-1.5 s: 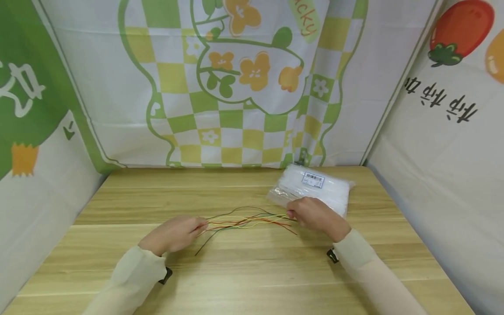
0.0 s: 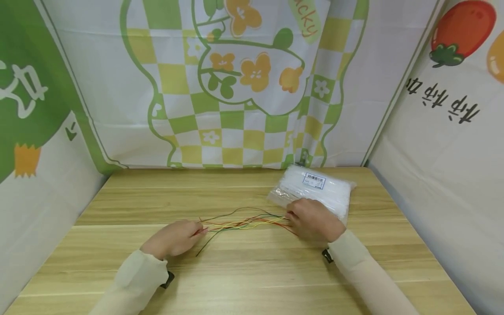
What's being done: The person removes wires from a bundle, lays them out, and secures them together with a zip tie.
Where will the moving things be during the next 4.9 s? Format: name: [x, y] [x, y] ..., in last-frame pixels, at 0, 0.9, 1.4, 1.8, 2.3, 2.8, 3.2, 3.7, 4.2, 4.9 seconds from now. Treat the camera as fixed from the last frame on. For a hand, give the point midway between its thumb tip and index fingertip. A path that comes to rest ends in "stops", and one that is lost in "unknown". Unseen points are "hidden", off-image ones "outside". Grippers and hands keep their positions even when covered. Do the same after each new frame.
left hand: [196, 234] [211, 232] [222, 229] [233, 229] [238, 228] [239, 229] [230, 228] [231, 228] [226, 229] [197, 230]
right hand: [283, 217] [282, 216] [270, 222] [256, 227] [249, 231] [252, 227] [256, 225] [253, 222] [277, 209] [290, 208]

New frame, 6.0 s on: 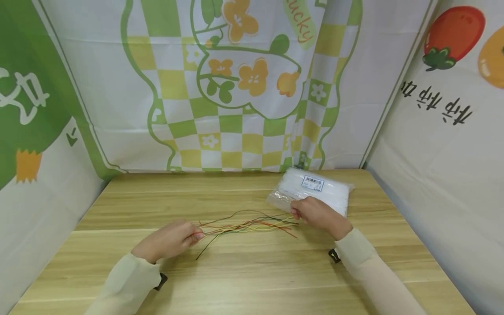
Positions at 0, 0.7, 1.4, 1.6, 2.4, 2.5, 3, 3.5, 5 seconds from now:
left hand: [191, 237] [198, 235] [194, 233] [200, 232] [228, 231] [232, 231] [243, 233] [244, 233] [197, 235]
right hand: [294, 214] [279, 219] [280, 217] [279, 216] [258, 227] [256, 228] [248, 230] [249, 228] [278, 218]

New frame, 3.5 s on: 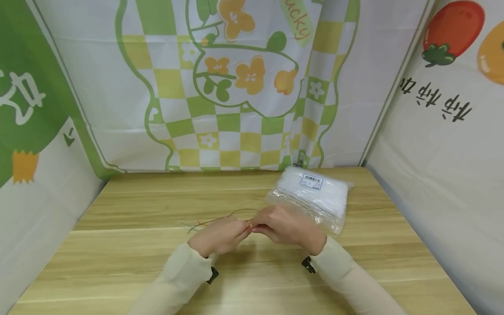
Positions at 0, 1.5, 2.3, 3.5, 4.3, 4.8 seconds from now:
left hand: [242, 232] [195, 234] [195, 233] [201, 236] [225, 223] [228, 227]
right hand: [248, 227] [276, 217] [285, 219] [275, 223] [278, 222] [292, 209]

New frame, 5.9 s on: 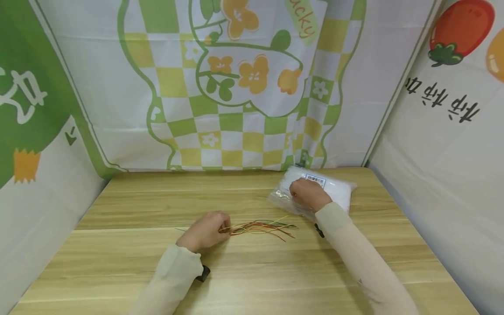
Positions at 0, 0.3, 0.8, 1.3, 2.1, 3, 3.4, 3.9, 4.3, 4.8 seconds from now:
white zip tie: hidden hidden hidden hidden hidden [277, 195] [274, 195] [268, 199] [265, 202] [258, 217]
right hand: [290, 197] [289, 194] [284, 190] [286, 192] [283, 198] [275, 200] [275, 196] [270, 198] [266, 204] [259, 216]

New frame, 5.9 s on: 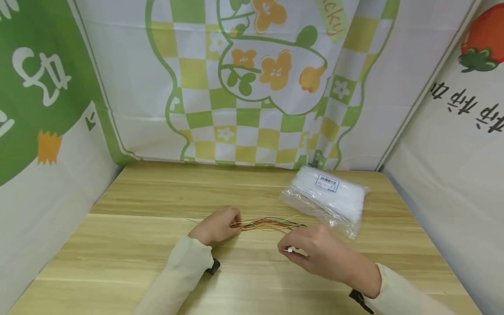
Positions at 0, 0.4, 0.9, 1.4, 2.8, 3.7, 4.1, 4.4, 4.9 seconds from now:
white zip tie: [281, 251] [269, 253] [265, 249] [263, 246] [252, 228] [255, 228] [255, 226] [255, 226] [251, 220]
left hand: [234, 226] [234, 225] [234, 226] [234, 226] [236, 208] [243, 200] [241, 198] [241, 199] [242, 204]
right hand: [275, 250] [271, 255] [266, 254] [261, 251] [249, 237] stops

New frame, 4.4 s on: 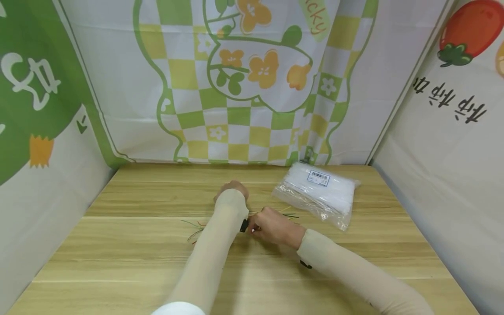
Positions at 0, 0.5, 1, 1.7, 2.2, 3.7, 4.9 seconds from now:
left hand: [235, 196] [236, 201] [239, 202] [240, 203] [241, 204] stops
right hand: [243, 233] [243, 232] [245, 234] [245, 232] [240, 211] [238, 205] [239, 203]

